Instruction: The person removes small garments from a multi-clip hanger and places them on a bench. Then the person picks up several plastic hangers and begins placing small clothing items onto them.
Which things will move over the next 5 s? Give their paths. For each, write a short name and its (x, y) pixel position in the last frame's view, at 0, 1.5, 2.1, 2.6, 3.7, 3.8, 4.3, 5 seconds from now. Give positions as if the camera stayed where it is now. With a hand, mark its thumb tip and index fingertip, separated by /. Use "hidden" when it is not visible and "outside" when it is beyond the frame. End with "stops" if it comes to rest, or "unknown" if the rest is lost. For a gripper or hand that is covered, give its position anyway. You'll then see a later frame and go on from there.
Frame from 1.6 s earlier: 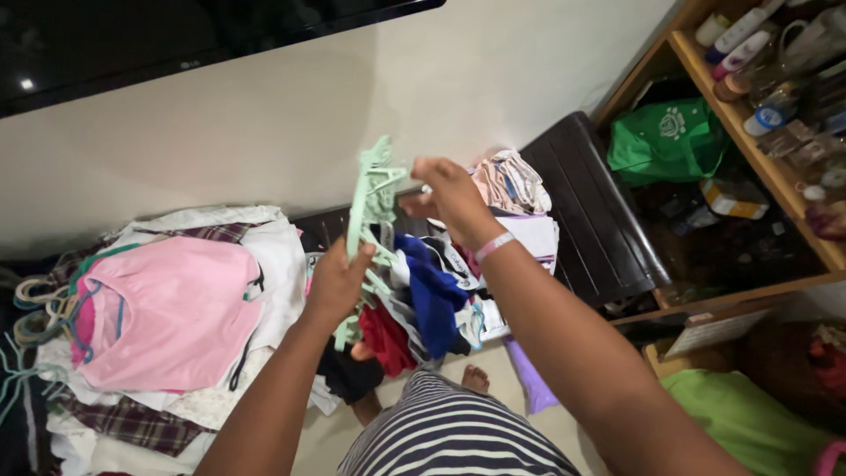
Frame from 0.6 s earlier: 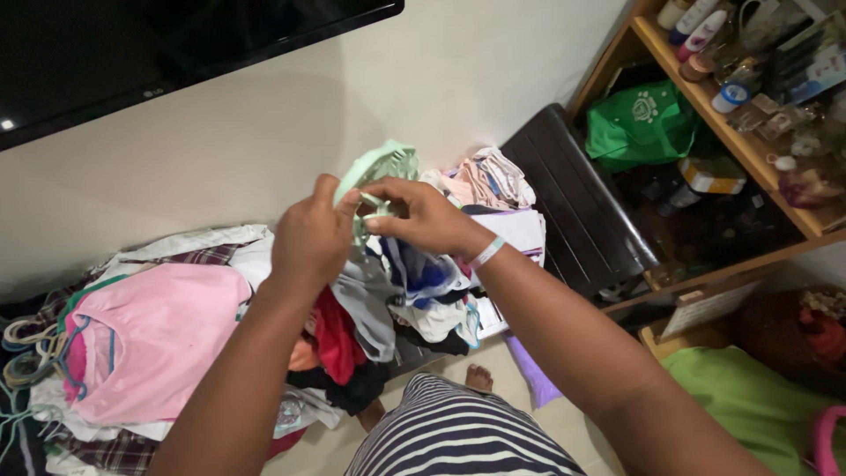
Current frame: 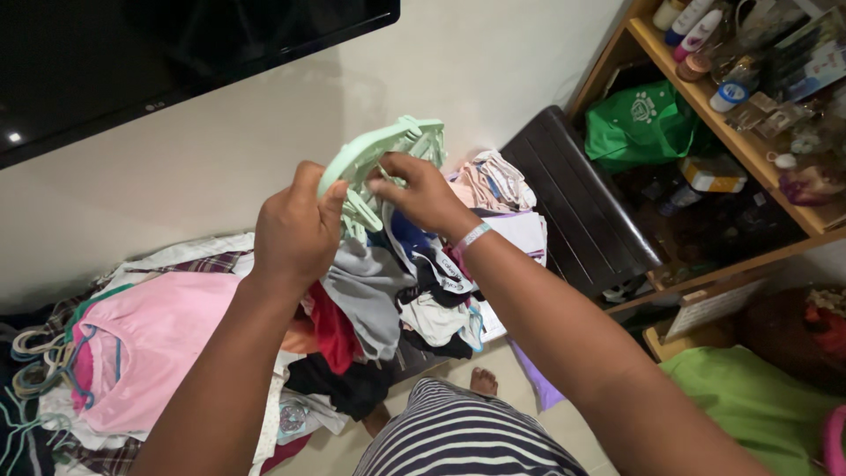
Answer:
mint green multi-clip hanger: (377, 165) (388, 158) (363, 177) (325, 228) (386, 170) (388, 171) (376, 195) (361, 184)
royal blue underwear: (418, 241) (428, 294) stops
light gray underwear: (366, 294) (369, 288) (385, 291) hidden hidden hidden hidden hidden
red underwear: (330, 328) (328, 321) (344, 316) (392, 297) (421, 278) (423, 288) (417, 288) (411, 284)
orange bra: (299, 336) (301, 324) (314, 338) (363, 349) (371, 326) (372, 333) (328, 351) (331, 327)
pink floral underwear: hidden hidden hidden hidden (397, 304) (397, 310) (369, 334) (372, 297)
left hand: (345, 182)/(327, 183) (347, 183)/(332, 183) (321, 165)/(321, 181) (336, 172)/(323, 181) (376, 259)/(370, 242) (373, 254)/(369, 249) (356, 237)/(340, 233) (349, 214)/(331, 209)
right hand: (371, 188)/(372, 172) (371, 184)/(372, 192) (369, 238)/(374, 242) (338, 240)/(343, 211) (349, 199)/(357, 198) (352, 196)/(357, 191) (375, 223)/(380, 192) (355, 217)/(366, 186)

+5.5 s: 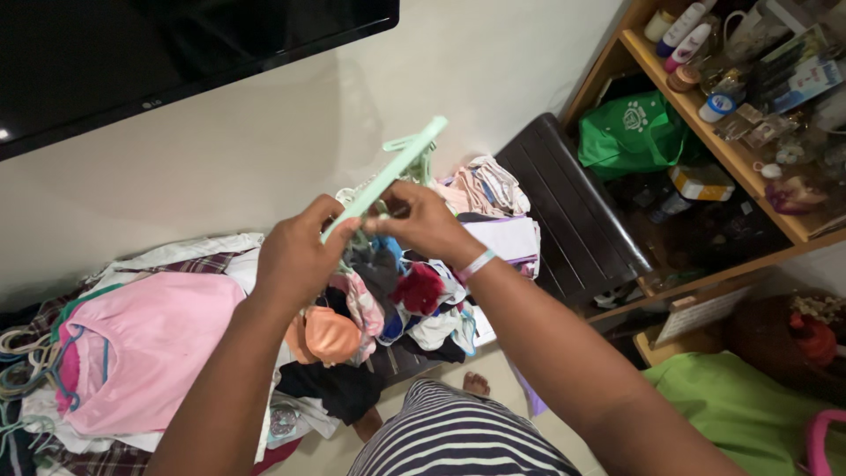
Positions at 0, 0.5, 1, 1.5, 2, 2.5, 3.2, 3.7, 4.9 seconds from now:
mint green multi-clip hanger: (374, 192) (383, 185) (388, 187) (380, 167) (381, 171) (333, 169) (368, 170) (391, 168) (347, 154)
red underwear: (419, 287) (451, 385) stops
sky blue underwear: (393, 251) (415, 271) (428, 281) (438, 325) stops
dark gray underwear: (377, 271) (383, 264) (392, 275) (404, 278) (415, 280) (402, 262) (386, 240) hidden hidden
orange bra: (324, 336) (337, 332) (327, 334) (343, 320) (346, 332) (366, 321) (342, 328) (366, 332) (388, 311)
pink floral underwear: (364, 307) (375, 301) (369, 305) (378, 288) (384, 299) (388, 293) (394, 284) (427, 297) hidden
left hand: (356, 223)/(340, 217) (365, 222)/(347, 214) (362, 217)/(344, 212) (364, 203)/(350, 204) (359, 198)/(346, 204) (331, 185)/(328, 196) (342, 194)/(337, 203) (356, 195)/(353, 203) (344, 174)/(346, 161)
right hand: (371, 227)/(371, 209) (371, 220)/(388, 183) (390, 206)/(394, 193) (359, 242)/(367, 201) (371, 218)/(367, 191) (344, 257)/(347, 221) (390, 212)/(393, 192) (384, 218)/(385, 205) (369, 278)/(367, 213)

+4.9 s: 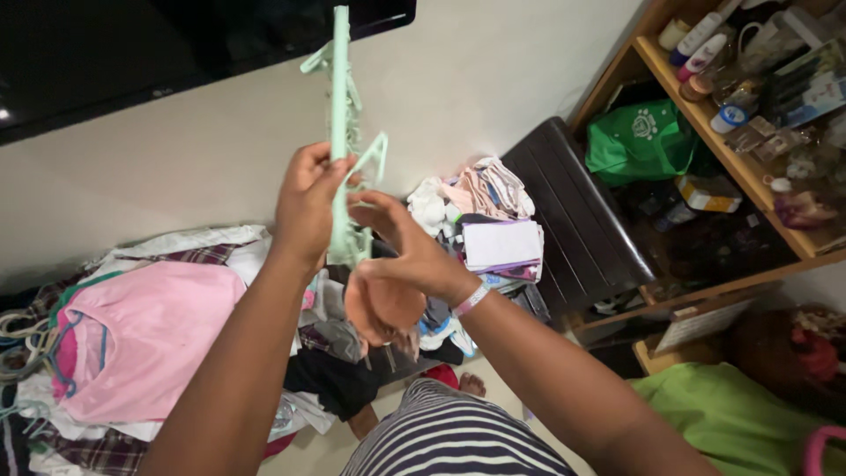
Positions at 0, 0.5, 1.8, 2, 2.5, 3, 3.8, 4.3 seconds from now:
mint green multi-clip hanger: (344, 145) (380, 205) (337, 207) (329, 204) (330, 211) (339, 219) stops
orange bra: (383, 304) (436, 292) (451, 260) hidden hidden hidden hidden hidden
black bra with pink straps: hidden hidden (421, 251) (407, 249) (397, 248) (377, 243) (431, 280) (431, 280)
left hand: (340, 165)/(342, 152) (391, 292)/(390, 255) (383, 239)/(368, 233) (382, 229)/(368, 227) (381, 228)/(366, 228) (355, 207)/(346, 212) stops
right hand: (364, 270)/(362, 205) (412, 202)/(395, 178) (428, 198)/(435, 175) (408, 213)/(423, 183) (401, 198)/(407, 191) (375, 234)/(368, 203) (368, 218)/(363, 210) (369, 220)/(361, 200)

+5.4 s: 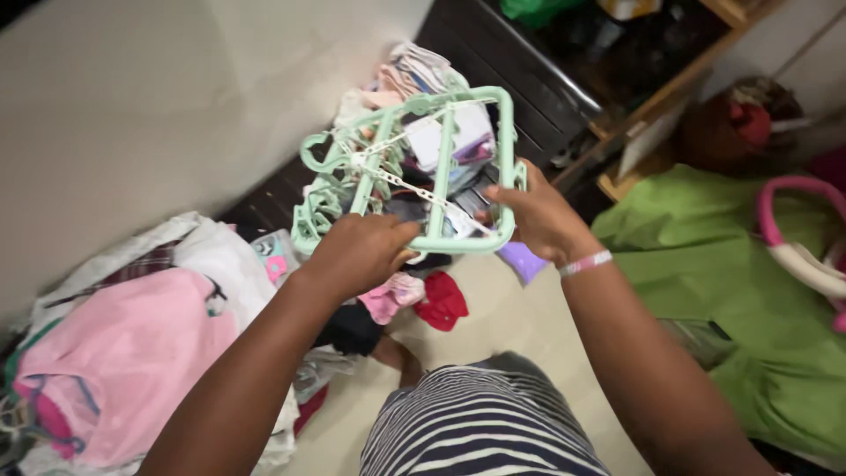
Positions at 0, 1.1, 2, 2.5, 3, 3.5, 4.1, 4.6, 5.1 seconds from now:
mint green multi-clip hanger: (416, 172) (579, 328) (575, 314) stops
red underwear: (440, 300) (440, 300) (481, 301) (504, 302) (489, 248) (403, 175) (362, 176) stops
purple plastic package: (524, 260) (524, 260) (524, 260) (559, 211) (541, 236) (536, 273) (510, 262) (447, 325) outside
left hand: (414, 261)/(406, 244) (545, 320)/(546, 309) (511, 318)/(498, 306) (513, 318)/(505, 312) (496, 260)/(490, 254) (423, 183)/(418, 174) (397, 254)/(390, 244) (349, 381)/(341, 379) outside
right hand: (497, 197)/(500, 174) (617, 344)/(617, 340) (578, 314)/(583, 304) (575, 243)/(571, 253) (549, 267)/(547, 268) (557, 307)/(551, 312) (539, 297)/(539, 306) (479, 317)/(498, 327) (353, 475)/outside

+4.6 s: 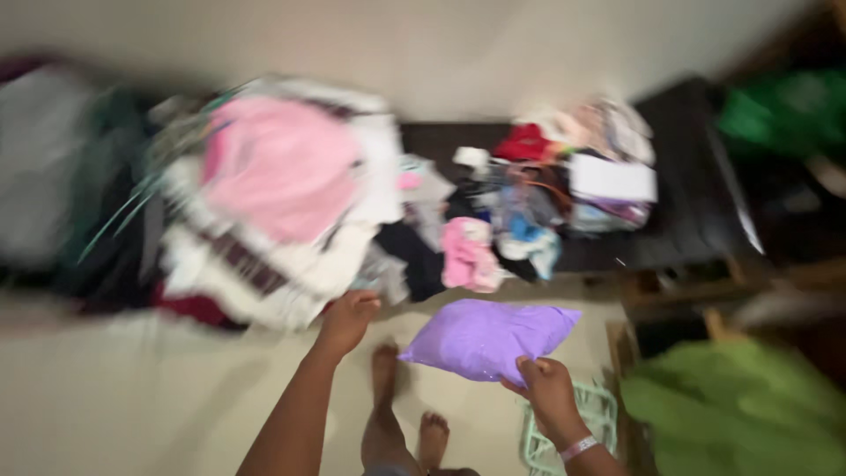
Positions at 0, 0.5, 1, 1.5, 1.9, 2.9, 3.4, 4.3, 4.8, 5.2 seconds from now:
sky blue underwear: (518, 246) (518, 246) (518, 246) (518, 246) (518, 246) (518, 246) (518, 246) (592, 130) (565, 164) (565, 164)
pink floral underwear: (469, 254) (469, 254) (469, 254) (469, 254) (469, 254) (503, 228) (510, 176) (531, 186) (558, 186) (558, 186)
purple plastic package: (489, 338) (256, 417) outside outside hidden hidden hidden hidden hidden hidden
left hand: (377, 306)/(373, 299) (193, 398)/(187, 390) outside (51, 382)/(36, 368) (226, 285)/(226, 260) (408, 185)/(404, 178) (471, 189)/(464, 182) (514, 165)/(501, 169) (461, 169)/(460, 168) (309, 187)/(279, 185)
right hand: (521, 357)/(531, 380) (324, 376)/(330, 386) outside (301, 329)/(304, 330) (422, 277)/(424, 276) (495, 232)/(502, 233) (507, 175)/(512, 173) (524, 200)/(535, 180) (484, 171)/(490, 171) (398, 217)/(397, 203)

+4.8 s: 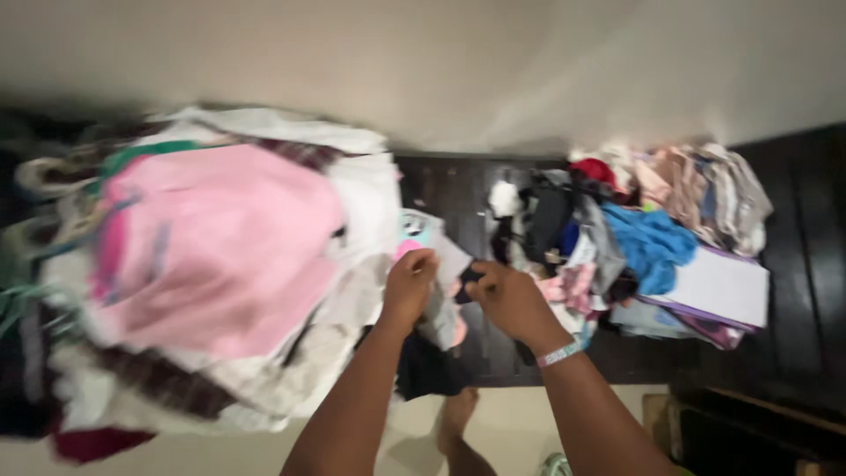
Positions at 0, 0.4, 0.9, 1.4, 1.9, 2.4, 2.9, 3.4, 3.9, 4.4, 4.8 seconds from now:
light pink shorts: (218, 251) (218, 251) (211, 284) (163, 420) outside outside (444, 376) (333, 394) stops
blue plastic hanger: (139, 251) (139, 251) (128, 265) (160, 380) (63, 435) outside outside outside outside (31, 331) outside
hot pink shorts: (111, 245) (111, 245) (111, 245) (111, 245) (111, 245) (111, 245) (111, 245) (111, 245) (255, 257) (96, 390) (39, 455)
left hand: (434, 260)/(432, 255) (191, 268)/(139, 260) (135, 319)/(106, 289) (130, 435)/(126, 404) outside/(17, 461) outside outside/(14, 422) outside/(12, 400) outside (88, 394)/(65, 365) outside
right hand: (463, 286)/(473, 283) (320, 345)/(327, 313) (233, 386)/(250, 355) (270, 323)/(281, 264) (332, 344)/(320, 338) (349, 401)/(354, 374) (491, 302)/(499, 297) (216, 284)/(220, 265) (183, 267)/(190, 275) (107, 395)/(117, 386) (127, 354)/(159, 326)

